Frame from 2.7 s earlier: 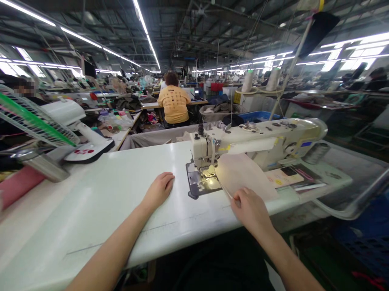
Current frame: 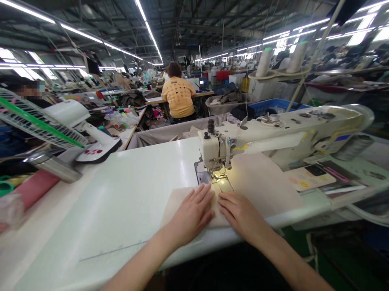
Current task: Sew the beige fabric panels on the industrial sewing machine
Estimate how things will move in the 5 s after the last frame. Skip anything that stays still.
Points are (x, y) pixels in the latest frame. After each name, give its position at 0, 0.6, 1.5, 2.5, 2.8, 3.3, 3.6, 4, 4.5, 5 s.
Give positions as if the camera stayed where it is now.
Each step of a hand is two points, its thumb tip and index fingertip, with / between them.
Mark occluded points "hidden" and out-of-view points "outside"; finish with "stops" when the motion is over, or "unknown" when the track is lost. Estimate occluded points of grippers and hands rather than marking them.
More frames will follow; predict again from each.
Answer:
beige fabric panel: (196, 207) (191, 198) (190, 195) (185, 170) (182, 169) (175, 180) (182, 184) (200, 200) (195, 198) (194, 196)
left hand: (208, 209)/(213, 192) (210, 203)/(212, 185) (211, 210)/(219, 201) (207, 184)/(213, 177) (205, 183)/(205, 170) (190, 184)/(195, 182) (163, 172)/(160, 157) (186, 208)/(196, 193) (210, 199)/(215, 186) (209, 198)/(213, 185)
right hand: (222, 206)/(216, 205) (218, 197)/(211, 193) (224, 208)/(218, 203) (218, 191)/(215, 188) (218, 198)/(213, 195) (220, 201)/(215, 197) (220, 201)/(215, 198) (209, 205)/(203, 197) (218, 197)/(212, 194) (218, 194)/(213, 193)

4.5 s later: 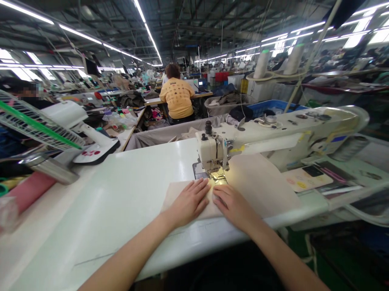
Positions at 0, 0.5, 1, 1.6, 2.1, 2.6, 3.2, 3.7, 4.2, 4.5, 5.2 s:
beige fabric panel: (193, 200) (192, 196) (195, 195) (190, 196) (188, 179) (182, 170) (180, 170) (179, 163) stops
beige fabric panel: (258, 183) (258, 183) (258, 183) (258, 183) (258, 183) (258, 183) (258, 180) (260, 182) (249, 185) (237, 199) (202, 223)
left hand: (208, 200)/(213, 187) (207, 199)/(212, 186) (199, 195)/(197, 179) (211, 223)/(222, 210) (206, 205)/(214, 194) (204, 186)/(210, 177) (204, 187)/(205, 174) (196, 187)/(200, 177) (198, 192)/(209, 183) (224, 219)/(233, 194) (184, 243)/(194, 237)
right hand: (216, 198)/(210, 195) (216, 195)/(211, 194) (206, 201)/(201, 190) (227, 219)/(218, 207) (218, 199)/(213, 194) (228, 191)/(229, 189) (240, 194)/(240, 200) (227, 178)/(229, 180) (242, 170)/(241, 175) (220, 220)/(217, 223) (231, 231)/(220, 233)

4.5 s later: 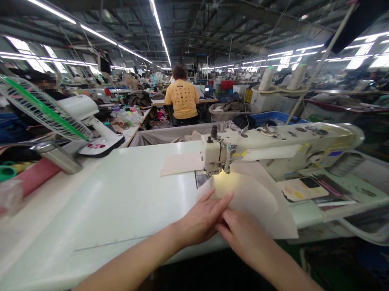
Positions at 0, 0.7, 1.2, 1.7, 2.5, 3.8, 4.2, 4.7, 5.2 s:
beige fabric panel: (237, 199) (203, 217) (200, 202) (200, 202) (195, 199) (190, 188) (186, 175) (184, 170) (179, 176)
left hand: (222, 220)/(233, 196) (182, 239)/(192, 234) (180, 199)/(175, 207) (177, 199)/(177, 202) (207, 204)/(212, 190) (205, 216)/(218, 211) (200, 191)/(210, 190) (202, 183)/(209, 181) (195, 187)/(200, 178)
right hand: (218, 220)/(215, 223) (228, 232)/(217, 233) (218, 201)/(215, 200) (217, 198)/(213, 199) (214, 194)/(208, 194) (220, 213)/(214, 209) (214, 192)/(211, 192) (216, 201)/(213, 192) (219, 200)/(215, 195)

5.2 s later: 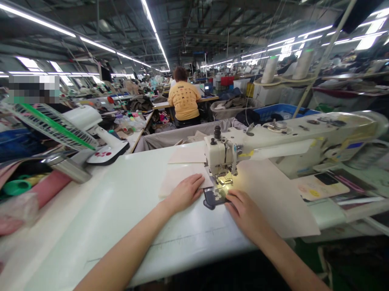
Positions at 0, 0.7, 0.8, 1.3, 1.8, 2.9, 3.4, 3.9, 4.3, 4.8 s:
beige fabric panel: (184, 180) (199, 198) (203, 202) (199, 207) (198, 201) (190, 177) (188, 173) (187, 170) (186, 165) (186, 165)
left hand: (201, 190)/(206, 179) (186, 205)/(197, 193) (189, 212)/(199, 197) (211, 207)/(216, 193) (213, 205)/(219, 189) (210, 195)/(217, 189) (210, 187)/(216, 180) (209, 185)/(211, 174) (203, 189)/(206, 178) (202, 189)/(206, 180)
right hand: (228, 202)/(223, 198) (230, 195)/(224, 192) (216, 206)/(207, 198) (222, 210)/(218, 200) (221, 206)/(218, 197) (220, 193)/(220, 195) (237, 200)/(243, 201) (242, 191)/(245, 198) (235, 182)/(237, 184) (235, 183)/(237, 190)

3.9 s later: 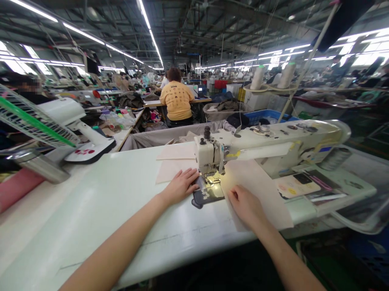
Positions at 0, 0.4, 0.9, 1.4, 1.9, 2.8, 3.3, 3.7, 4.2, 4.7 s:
beige fabric panel: (256, 193) (255, 193) (255, 194) (245, 201) (204, 243) (195, 206) (193, 206) (193, 206) (194, 207) (187, 201)
left hand: (197, 185)/(201, 175) (191, 189)/(195, 178) (191, 190)/(195, 181) (205, 202)/(217, 186) (179, 232)/(193, 225) (176, 205)/(175, 217) (171, 204)/(166, 212) (171, 205)/(166, 213) (169, 206)/(168, 205) (202, 206)/(206, 190)
right hand: (229, 191)/(232, 198) (223, 183)/(224, 184) (223, 183)/(225, 190) (233, 184)/(238, 192) (243, 189)/(239, 181) (215, 204)/(212, 191) (212, 203)/(209, 203) (212, 205)/(209, 205) (213, 205)/(210, 207) (211, 202)/(206, 198)

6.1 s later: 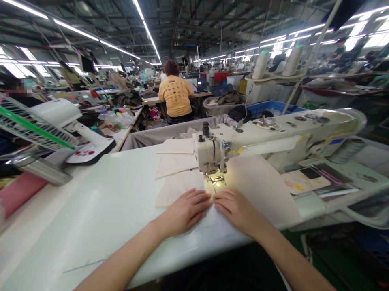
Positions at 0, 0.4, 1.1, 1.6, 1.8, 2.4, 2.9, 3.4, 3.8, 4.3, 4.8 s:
beige fabric panel: (183, 190) (179, 177) (175, 176) (165, 176) (179, 200) (190, 210) (188, 206) (187, 201) (187, 200) (183, 188) (178, 174)
left hand: (204, 214)/(215, 206) (200, 190)/(209, 186) (196, 184)/(197, 173) (161, 164)/(163, 159) (154, 181)/(149, 163) (173, 215)/(176, 206) (206, 209)/(210, 191) (204, 205)/(210, 188) (204, 208)/(212, 195) (201, 205)/(211, 200) (198, 184)/(206, 179)
right hand: (215, 205)/(210, 205) (210, 189)/(208, 192) (210, 203)/(206, 197) (211, 203)/(206, 200) (214, 197)/(210, 196) (200, 222)/(196, 208) (209, 210)/(205, 197) (212, 202)/(205, 195) (216, 208)/(209, 202) (215, 200)/(209, 199) (218, 190)/(217, 188)

